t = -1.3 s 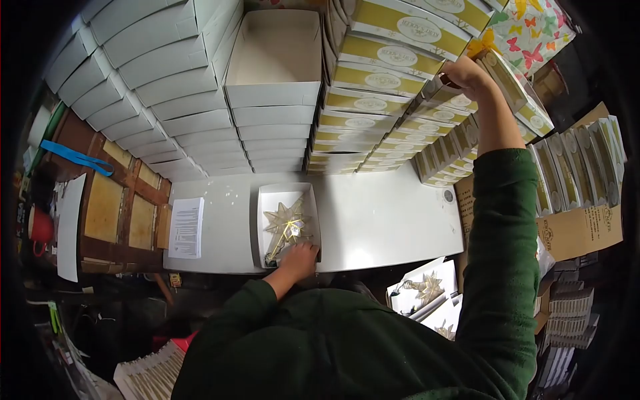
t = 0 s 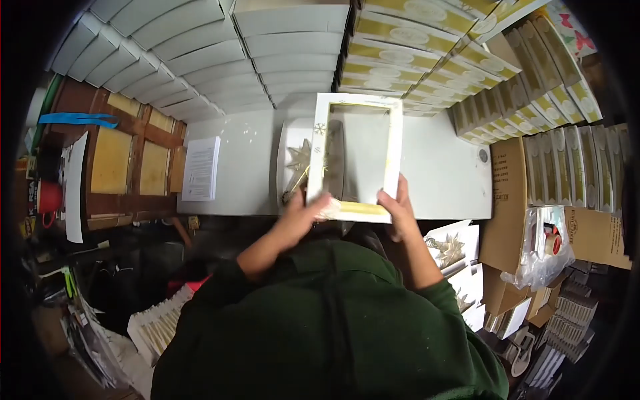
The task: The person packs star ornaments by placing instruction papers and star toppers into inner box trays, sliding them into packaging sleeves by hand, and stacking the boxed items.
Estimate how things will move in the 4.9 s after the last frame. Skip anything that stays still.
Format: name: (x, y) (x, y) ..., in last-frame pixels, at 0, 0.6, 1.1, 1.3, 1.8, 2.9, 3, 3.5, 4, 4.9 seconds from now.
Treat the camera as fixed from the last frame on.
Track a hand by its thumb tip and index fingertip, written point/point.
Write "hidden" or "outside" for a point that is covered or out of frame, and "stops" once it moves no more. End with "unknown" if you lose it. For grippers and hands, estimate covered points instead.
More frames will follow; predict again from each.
white box tray holding a star: (310, 168) (317, 195) (324, 213) (330, 214) (351, 196) hidden hidden hidden hidden hidden
gold star tree topper: (303, 160) (315, 191) (320, 213) (325, 214) (349, 195) hidden hidden hidden hidden hidden
white and gold window sleeve: (355, 157) (320, 193) (326, 211) (333, 212) (355, 194) hidden hidden hidden hidden hidden
empty white box tray: (292, 14) (292, 14) (292, 14) (292, 14) (292, 14) outside outside stops
left hand: (324, 203)/(322, 190) (295, 189)/(287, 176) (323, 193)/(316, 179) (341, 186)/(324, 172) (349, 143)/(341, 156) (268, 15)/(274, 5) (268, 28)/(275, 16) (282, 24)/(276, 22) (301, 7)/(295, 14) (305, 10)/(302, 11)
right hand: (381, 194)/(388, 176) (350, 215)/(349, 201) (357, 169)/(350, 166) (365, 175)/(359, 168) (380, 223)/(388, 214) (605, 98)/(600, 117) (582, 109)/(580, 119) (409, 206)/(445, 227) (552, 376)/(549, 374) (479, 376)/(485, 365)

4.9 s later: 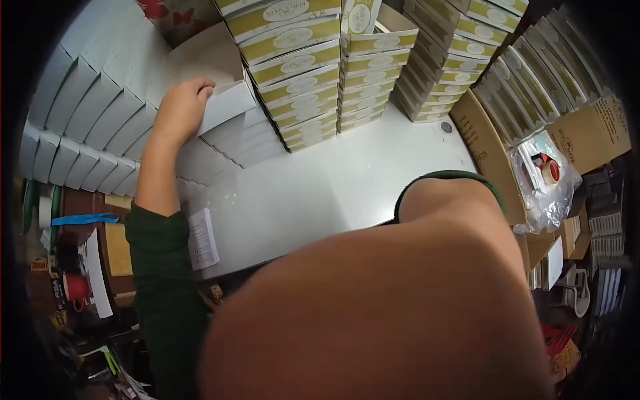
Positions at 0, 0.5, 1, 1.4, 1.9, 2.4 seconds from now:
empty white box tray: (208, 78) (211, 79) (165, 58) (213, 201) (310, 204) (311, 200)
printed instruction sheet: (202, 239) (202, 239) (197, 239) (193, 240) (188, 240) (178, 219)
left hand: (208, 92)/(209, 91) (201, 94)/(204, 92) (143, 84)/(139, 69) (153, 250)/(142, 246) (213, 253)/(203, 250) (204, 233)/(203, 230)
right hand: (401, 338)/(403, 325) (307, 283)/(327, 274) (210, 167)/(208, 148) (286, 200)/(283, 214) (327, 220)/(332, 218) (327, 214)/(335, 214)

